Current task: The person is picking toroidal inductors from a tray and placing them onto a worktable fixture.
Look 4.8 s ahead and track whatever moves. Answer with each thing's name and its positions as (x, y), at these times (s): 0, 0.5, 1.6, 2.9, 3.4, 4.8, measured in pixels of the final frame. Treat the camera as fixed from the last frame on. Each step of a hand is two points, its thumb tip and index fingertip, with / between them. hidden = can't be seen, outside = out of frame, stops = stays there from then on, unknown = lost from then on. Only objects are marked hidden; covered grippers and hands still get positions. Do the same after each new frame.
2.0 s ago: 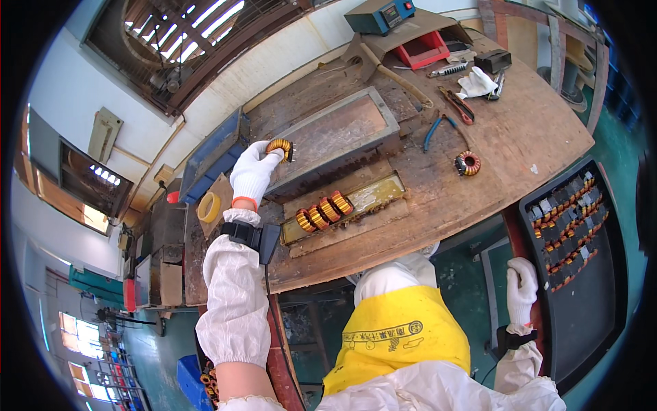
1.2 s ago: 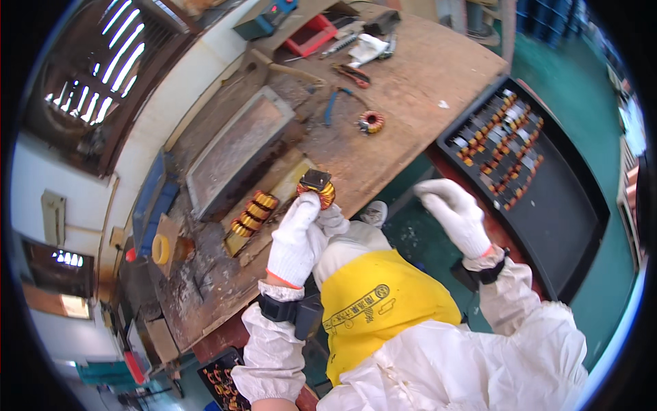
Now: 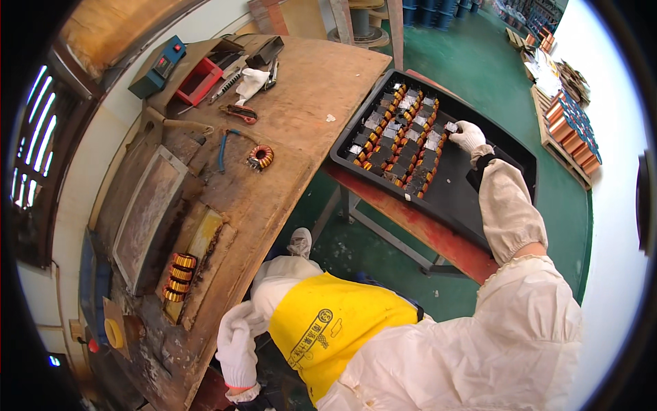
copper-wound toroidal inductor with black base: (261, 157) (261, 157) (261, 147) (240, 274) (241, 283) (276, 260)
left hand: (236, 318)/(245, 306) (223, 331)/(235, 321) (231, 335)/(243, 325) (236, 286)/(237, 263) (248, 289)/(245, 257) (295, 277)/(260, 260)
right hand: (451, 136)/(452, 129) (453, 132)/(447, 119) (272, 152)/(269, 140) (261, 291)/(245, 263) (265, 305)/(247, 273) (279, 268)/(265, 254)

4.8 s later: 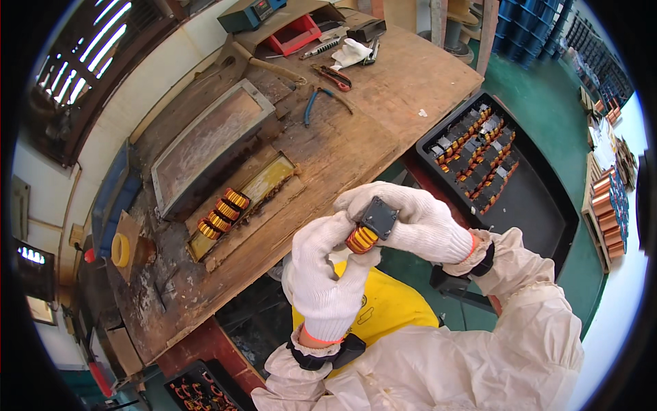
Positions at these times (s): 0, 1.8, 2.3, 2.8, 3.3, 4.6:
copper-wound toroidal inductor with black base: (371, 225) (196, 242) (161, 222) (162, 168) hidden (168, 167)
left hand: (370, 249)/(342, 221) (198, 245)/(186, 237) (163, 224)/(153, 215) (161, 169)/(151, 161) unknown
right hand: (373, 234)/(353, 216) (384, 257)/(370, 242) stops

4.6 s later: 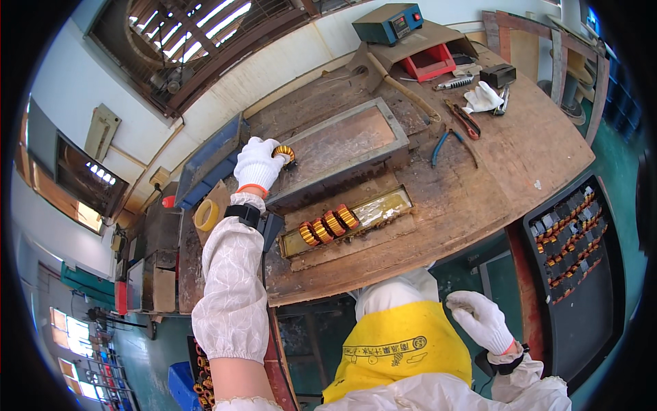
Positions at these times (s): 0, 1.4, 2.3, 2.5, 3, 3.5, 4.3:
copper-wound toroidal inductor with black base: (283, 156) (500, 253) (596, 247) (595, 247) hidden hidden hidden
dark T-shaped metal scraper: (202, 237) (202, 237) (202, 237) (202, 237) (202, 237) (202, 237) (219, 270)
left hand: (285, 157)/(275, 147) (458, 276)/(466, 252) (261, 301)/(273, 284) (265, 303)/(278, 285) (296, 311)/(301, 304) (284, 317)/(285, 313) (217, 251)/(217, 253)

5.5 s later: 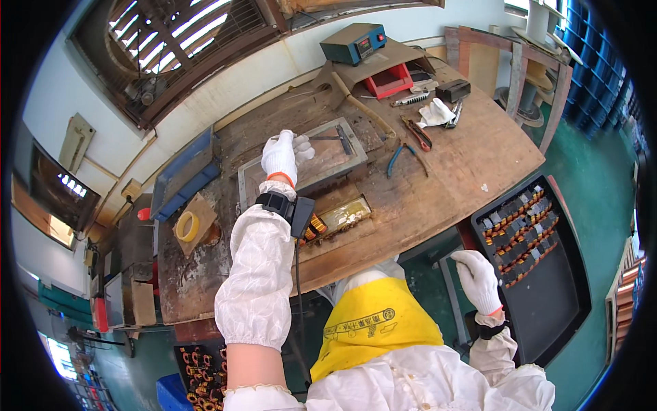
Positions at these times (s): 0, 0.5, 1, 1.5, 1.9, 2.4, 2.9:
dark T-shaped metal scraper: (333, 138) (328, 145) (278, 168) (243, 187) (203, 203) (205, 234) (208, 263)
left hand: (286, 129)/(291, 133) (283, 136)/(289, 140) (236, 165)/(242, 168) (202, 185)/(209, 188) (183, 190)/(189, 192) (201, 238)/(197, 240) (236, 262)/(231, 254)
right hand: (462, 264)/(457, 257) (456, 261)/(451, 255) (447, 266)/(442, 258) (440, 266)/(434, 260) (436, 269)/(430, 263) (427, 272)/(420, 266) (389, 257)/(380, 249)

